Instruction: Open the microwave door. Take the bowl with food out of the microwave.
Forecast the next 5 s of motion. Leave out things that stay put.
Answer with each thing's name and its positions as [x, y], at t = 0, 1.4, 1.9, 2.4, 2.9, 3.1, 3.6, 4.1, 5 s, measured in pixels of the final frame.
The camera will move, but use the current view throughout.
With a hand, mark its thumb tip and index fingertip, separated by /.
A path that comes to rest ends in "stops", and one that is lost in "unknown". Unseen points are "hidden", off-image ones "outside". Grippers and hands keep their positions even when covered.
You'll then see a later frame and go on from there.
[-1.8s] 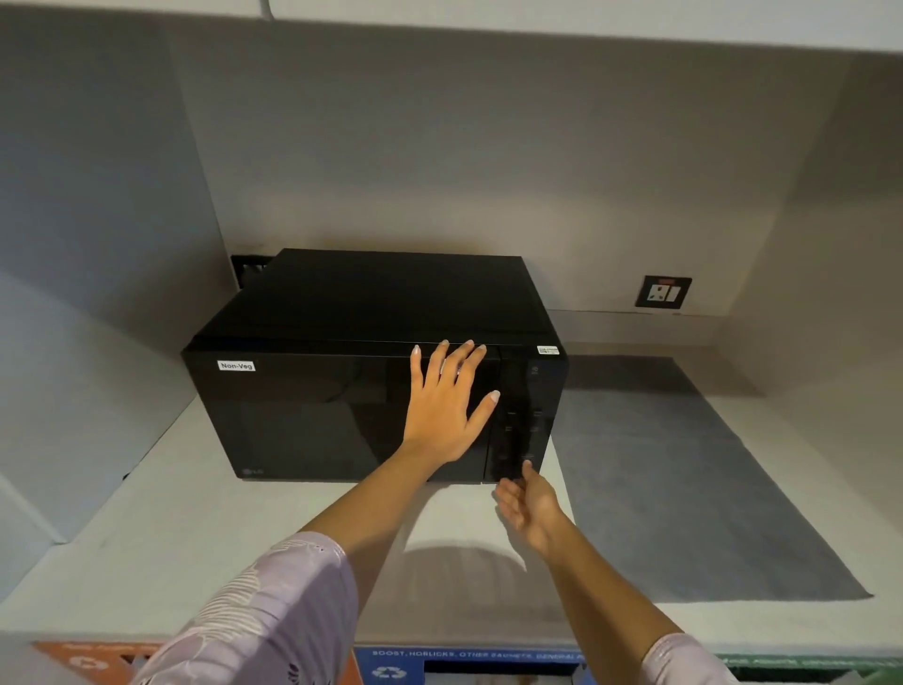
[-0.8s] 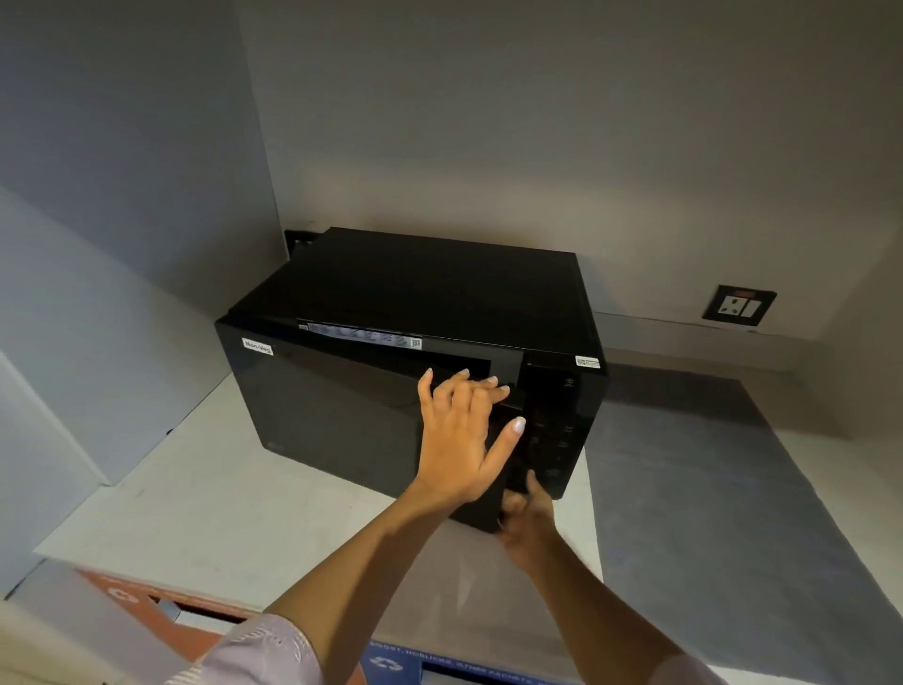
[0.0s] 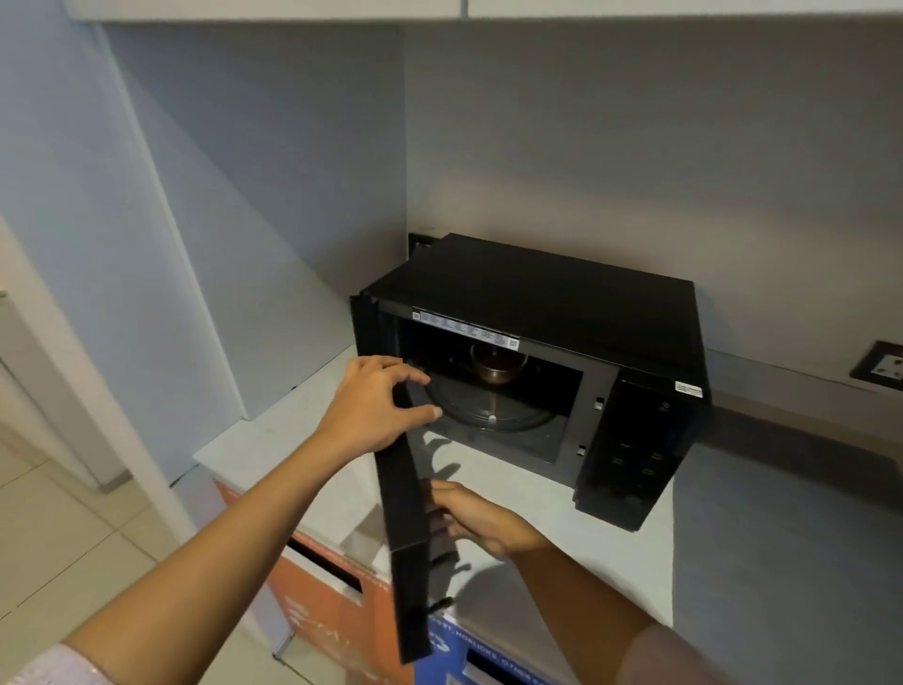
black microwave door: [395, 473] [247, 449] [262, 438] stops
small glass bowl of orange food: [498, 363] [498, 363] [498, 363] [498, 363] [498, 363] [495, 363] [496, 364] [478, 380] [522, 498]
left hand: [440, 407]/[429, 374] [320, 391]/[295, 347] [365, 422]/[369, 395] [423, 397]/[427, 376] [472, 371]/[461, 350] [478, 365]/[470, 349] [487, 360]/[485, 351] [467, 385]/[464, 367] [501, 524]/[502, 486]
right hand: [411, 496]/[397, 503] [274, 480]/[272, 478] [348, 463]/[351, 447] [461, 427]/[470, 401] [503, 394]/[525, 375] [505, 385]/[527, 369] [513, 371]/[510, 363] [498, 391]/[492, 378] [559, 516]/[555, 506]

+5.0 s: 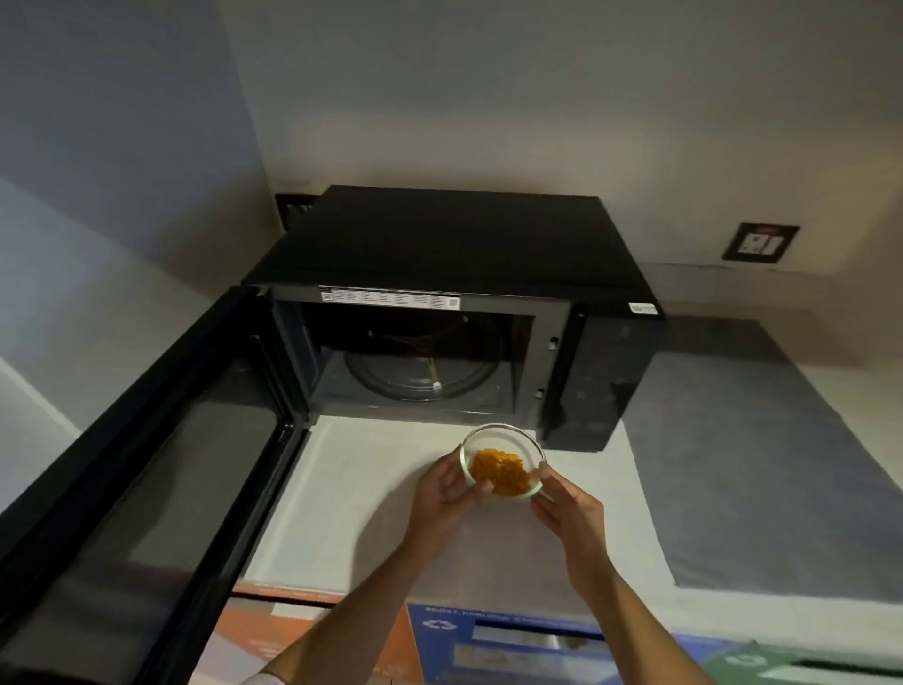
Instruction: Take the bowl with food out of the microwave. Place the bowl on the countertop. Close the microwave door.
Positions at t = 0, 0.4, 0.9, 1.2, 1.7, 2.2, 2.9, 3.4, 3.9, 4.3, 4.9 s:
black microwave door: [162, 494] [162, 494] [162, 494] [162, 494] [162, 494] [162, 494] [162, 494] [162, 494] [119, 497] [236, 494] [393, 435]
small glass bowl of orange food: [501, 462] [616, 490] [760, 450] [777, 421] [769, 418] [773, 418] [783, 423] stops
left hand: [486, 496]/[475, 456] [604, 520]/[581, 475] [758, 468]/[747, 441] [799, 426]/[742, 412] [762, 432]/[737, 405] [772, 426]/[743, 393] [687, 306]/[682, 262] [405, 311]/[371, 265] [293, 354]/[209, 309] [316, 351]/[224, 311] [404, 319]/[324, 287]
right hand: [546, 470]/[535, 459] [661, 507]/[646, 507] [797, 470]/[788, 473] [807, 433]/[795, 437] [794, 428]/[794, 433] [809, 427]/[817, 418] [711, 269]/[701, 244] [447, 307]/[442, 257] [436, 320]/[434, 262] [432, 323]/[431, 263] [428, 302]/[430, 272]

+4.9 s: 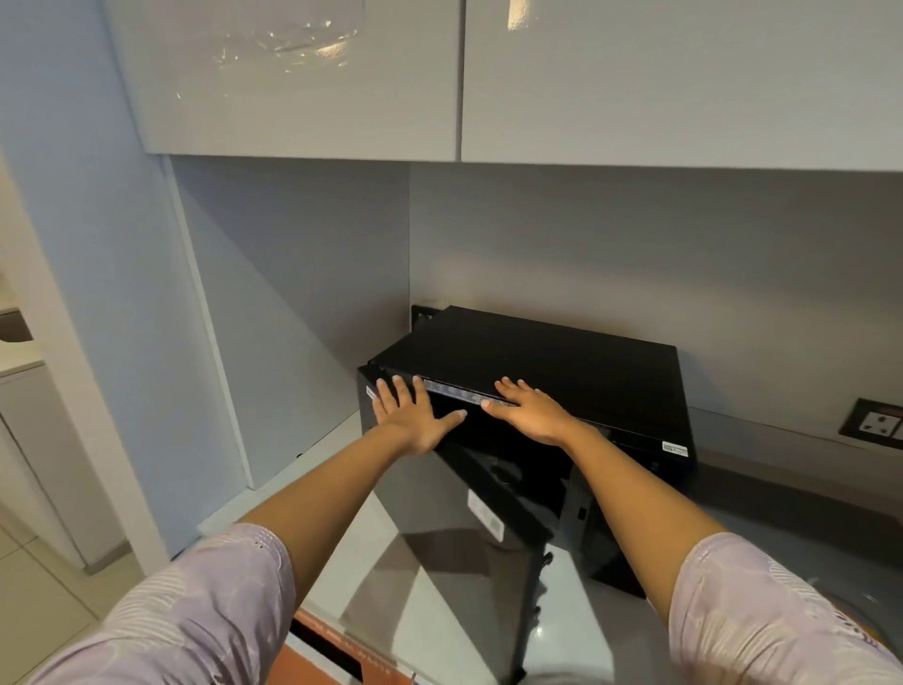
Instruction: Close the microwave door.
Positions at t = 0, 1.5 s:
black microwave door: [444, 516] [483, 471]
left hand: [464, 410]/[417, 376] [495, 395]/[499, 372]
right hand: [484, 401]/[496, 380] [505, 396]/[506, 387]

